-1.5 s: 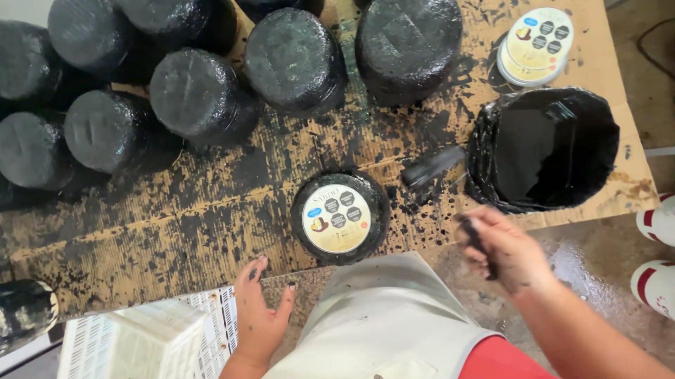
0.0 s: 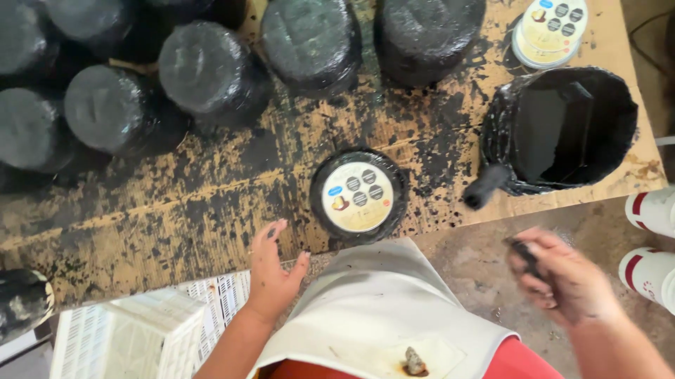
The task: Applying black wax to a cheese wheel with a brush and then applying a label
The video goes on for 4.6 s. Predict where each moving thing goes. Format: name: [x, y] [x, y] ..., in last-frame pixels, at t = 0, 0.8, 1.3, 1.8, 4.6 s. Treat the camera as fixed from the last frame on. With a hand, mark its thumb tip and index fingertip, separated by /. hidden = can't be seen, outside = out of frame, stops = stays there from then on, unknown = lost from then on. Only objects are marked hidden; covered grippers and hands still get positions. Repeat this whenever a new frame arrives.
black waxed cheese wheel with label: [359, 197] [359, 197] [359, 197] [359, 197] outside
small black wax roller brush: [508, 234] [579, 209] [401, 257] [398, 252] hidden
left hand: [303, 252]/[285, 223] [241, 281]/[228, 250] [227, 289]/[212, 257] [225, 296]/[212, 264] outside
right hand: [532, 253]/[519, 243] [568, 226]/[574, 221] [416, 286]/[411, 277] [410, 281]/[409, 273] [188, 325]/[199, 326]

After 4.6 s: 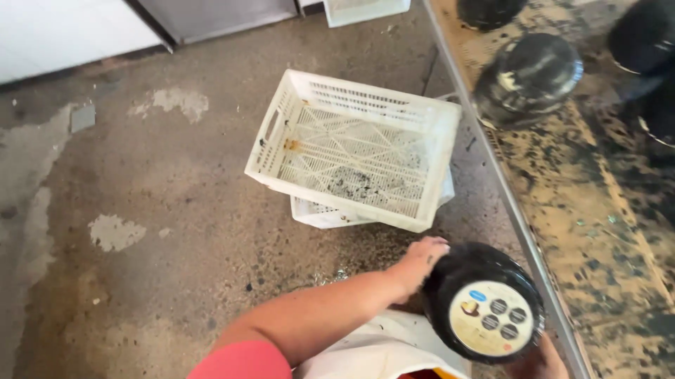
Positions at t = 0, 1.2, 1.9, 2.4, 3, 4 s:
black waxed cheese wheel with label: [485, 305] [295, 140] [281, 137] [287, 148] [212, 211] [199, 261]
white slotted plastic crate: [354, 151] [354, 151] [354, 151] [374, 149] [298, 197] [235, 240]
left hand: [447, 245]/[447, 239] [278, 138]/[283, 147] [256, 123]/[265, 142] [260, 118]/[265, 126] [182, 220]/[191, 224] [182, 295]/[184, 293]
right hand: [528, 313]/[504, 307] [328, 148]/[320, 159] [338, 148]/[340, 162] [451, 175]/[450, 184] [364, 151]/[365, 160] [266, 186]/[271, 191]

